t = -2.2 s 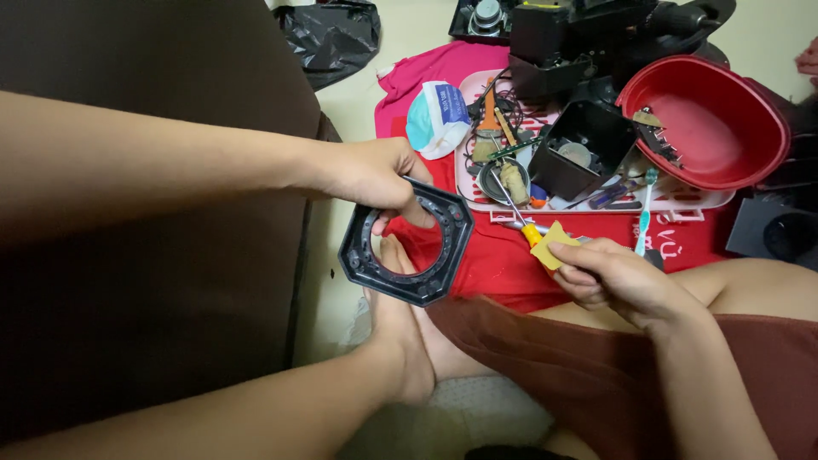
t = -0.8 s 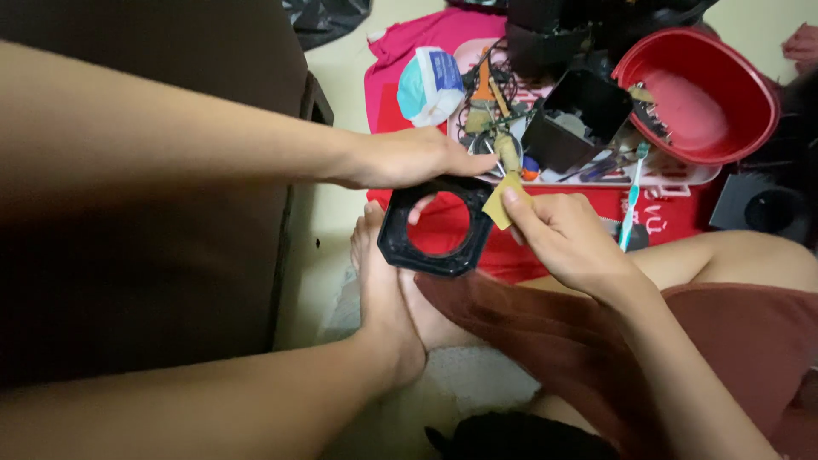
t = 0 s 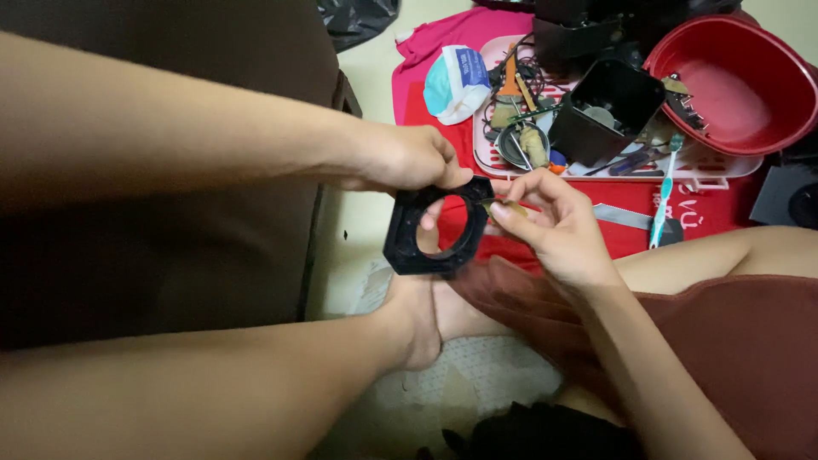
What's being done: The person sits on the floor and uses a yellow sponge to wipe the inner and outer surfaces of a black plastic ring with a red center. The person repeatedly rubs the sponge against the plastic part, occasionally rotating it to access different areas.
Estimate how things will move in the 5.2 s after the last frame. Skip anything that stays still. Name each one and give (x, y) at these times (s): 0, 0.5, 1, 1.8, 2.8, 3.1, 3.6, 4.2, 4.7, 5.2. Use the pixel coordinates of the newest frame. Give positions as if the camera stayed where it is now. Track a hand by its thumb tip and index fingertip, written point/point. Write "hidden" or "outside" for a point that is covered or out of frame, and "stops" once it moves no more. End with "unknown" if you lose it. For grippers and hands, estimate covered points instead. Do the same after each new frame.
black plastic ring frame with red inner rim: (438, 226) (489, 253) (516, 233) stops
yellow sponge piece: (506, 210) (528, 215) (550, 207) (539, 199) (529, 208) (535, 204) (531, 204) (519, 208) (515, 208) (530, 201)
left hand: (466, 175)/(451, 192) (502, 211)/(494, 227) (476, 210)/(496, 218) (466, 208)/(482, 223) (472, 206)/(481, 224) stops
right hand: (495, 208)/(512, 200) (529, 216)/(534, 211) (556, 200)/(563, 198) (547, 200)/(550, 196) (539, 205)/(540, 196) (541, 204)/(542, 195) (536, 205)/(539, 195) (529, 207)/(531, 197) (527, 208)/(528, 197) (538, 203)/(544, 194)

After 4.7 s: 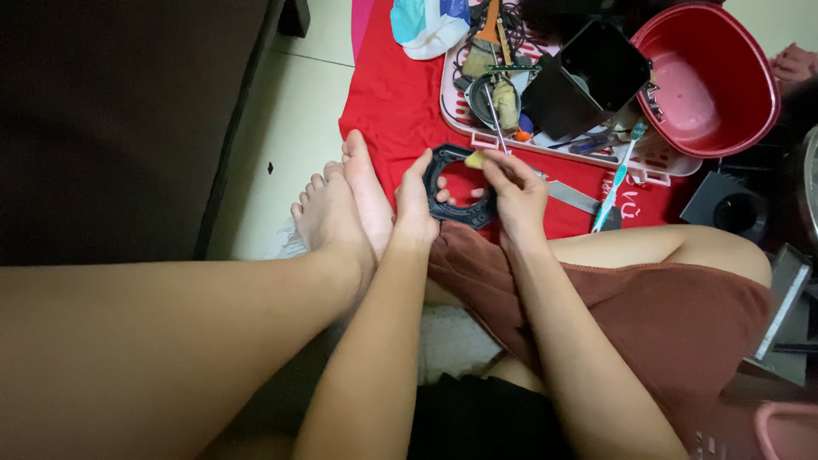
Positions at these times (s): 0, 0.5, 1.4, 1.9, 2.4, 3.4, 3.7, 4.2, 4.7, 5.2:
black plastic ring frame with red inner rim: (460, 185) (464, 186) (479, 189) (465, 176) (448, 193) (449, 193) (456, 195) (453, 184) (467, 182) (469, 188)
yellow sponge piece: (476, 160) (491, 156) (510, 155) (440, 183) (455, 180) (456, 183) (473, 172) (501, 166) (494, 170) (501, 160)
left hand: (427, 148)/(435, 172) (430, 147)/(438, 172) (448, 155)/(458, 173) (436, 133)/(472, 167) (438, 142)/(459, 150) (449, 144)/(467, 143) (461, 147)/(479, 143) (435, 143)/(463, 129) (443, 144)/(452, 148) (432, 136)/(454, 185)
right hand: (489, 161)/(491, 151) (499, 160)/(506, 152) (514, 155)/(515, 154) (451, 189)/(454, 175) (451, 186)/(452, 186) (451, 184)/(458, 195) (463, 171)/(465, 187) (495, 171)/(512, 170) (497, 165)/(504, 165) (501, 154)/(502, 158)

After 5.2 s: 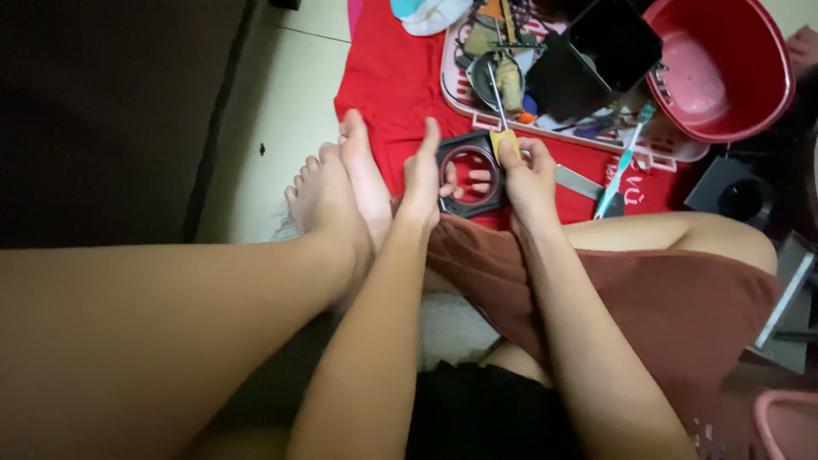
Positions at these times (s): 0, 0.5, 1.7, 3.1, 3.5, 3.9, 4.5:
yellow sponge piece: (504, 144) (491, 145) (469, 140) (466, 147) (460, 149) (460, 153) (459, 146)
right hand: (504, 138)/(505, 142) (495, 140)/(491, 142) (474, 146)/(486, 160) (477, 141)/(481, 160) (473, 144)/(480, 158) stops

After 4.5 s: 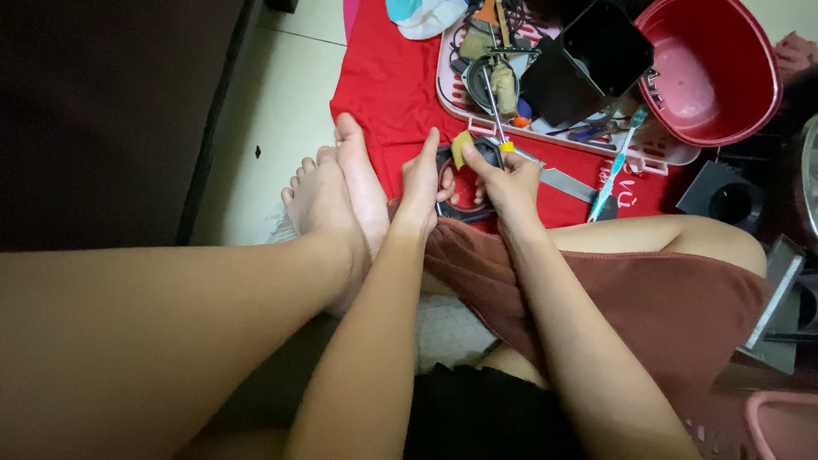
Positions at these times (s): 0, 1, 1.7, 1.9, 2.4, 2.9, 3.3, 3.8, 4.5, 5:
black plastic ring frame with red inner rim: (467, 180) (473, 170) (470, 176) (469, 172) (508, 169) (529, 157) (517, 159) (512, 165) (507, 166) (478, 156)
yellow sponge piece: (461, 148) (485, 137) (478, 140) (490, 132) (543, 141) (566, 146) (556, 144) (551, 149) (545, 150) (526, 129)
left hand: (431, 127)/(445, 166) (445, 126)/(473, 152) (444, 135)/(467, 165) (439, 122)/(469, 153) (492, 154)/(486, 159) (448, 200)/(423, 193) (384, 102)/(362, 89) (337, 97)/(329, 83) (326, 119)/(360, 148) (328, 119)/(359, 147)
right hand: (472, 147)/(483, 166) (493, 137)/(496, 157) (478, 142)/(486, 151) (496, 137)/(496, 152) (549, 143)/(547, 165) (576, 146)/(567, 158) (565, 146)/(560, 157) (558, 148)/(555, 160) (554, 150)/(550, 162) (543, 132)/(533, 138)

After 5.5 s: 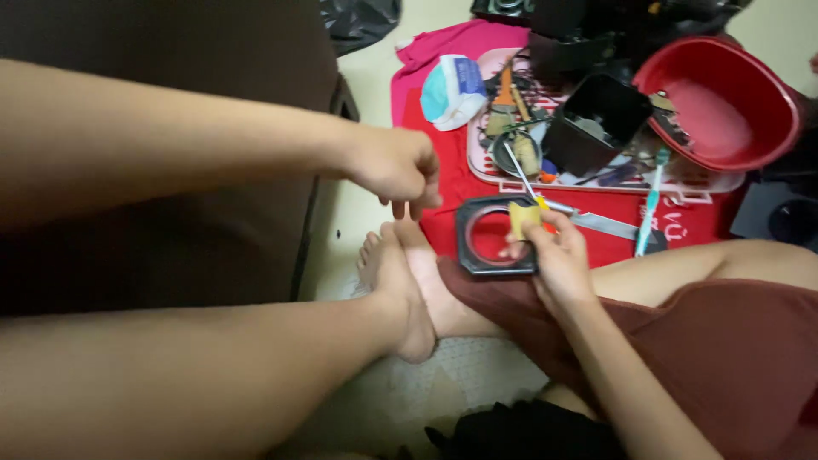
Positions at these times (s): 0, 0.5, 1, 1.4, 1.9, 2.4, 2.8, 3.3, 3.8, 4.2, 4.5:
black plastic ring frame with red inner rim: (496, 236) (514, 240) (522, 245) (522, 244) (517, 246) (510, 253) (512, 249) (507, 250) (511, 254) (501, 239) (464, 230)
yellow sponge piece: (523, 220) (540, 222) (548, 225) (547, 225) (543, 226) (535, 233) (539, 229) (534, 227) (536, 235) (530, 217) (499, 204)
left hand: (374, 233)/(390, 241) (368, 237)/(358, 242) (424, 221)/(407, 213) (412, 210)/(397, 212) (400, 210)/(380, 214) (411, 183)/(393, 191) (414, 171)/(396, 176) (424, 200)/(408, 206) (423, 189)/(397, 202) (441, 181)/(410, 181) (435, 188)/(420, 197)
right hand: (530, 219)/(534, 210) (543, 222)/(545, 219) (551, 222)/(554, 219) (549, 224)/(550, 221) (548, 230)/(540, 225) (541, 235)/(534, 235) (540, 228)/(539, 227) (536, 226)/(535, 226) (542, 237)/(537, 235) (533, 216)/(528, 215) (504, 200)/(497, 200)

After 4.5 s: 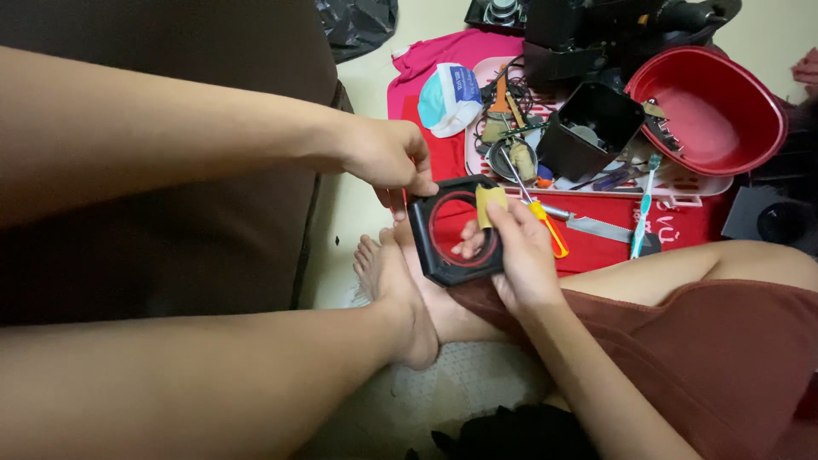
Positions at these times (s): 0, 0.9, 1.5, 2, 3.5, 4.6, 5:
black plastic ring frame with red inner rim: (458, 230) (474, 224) (480, 251) (483, 231) (478, 247) (484, 244) (479, 240)
yellow sponge piece: (491, 204) (516, 189) (507, 212) (516, 209) (508, 214) (486, 242) (487, 238)
left hand: (429, 189)/(415, 198) (465, 200)/(441, 214) (465, 255)/(454, 248) (455, 203)/(439, 217) (401, 213)/(407, 229) (387, 225)/(370, 231) (387, 213)/(384, 229)
right hand: (496, 201)/(490, 201) (518, 187)/(508, 196) (506, 210)/(509, 203) (515, 211)/(509, 193) (508, 212)/(507, 212) (486, 225)/(500, 233) (484, 236)/(506, 217)

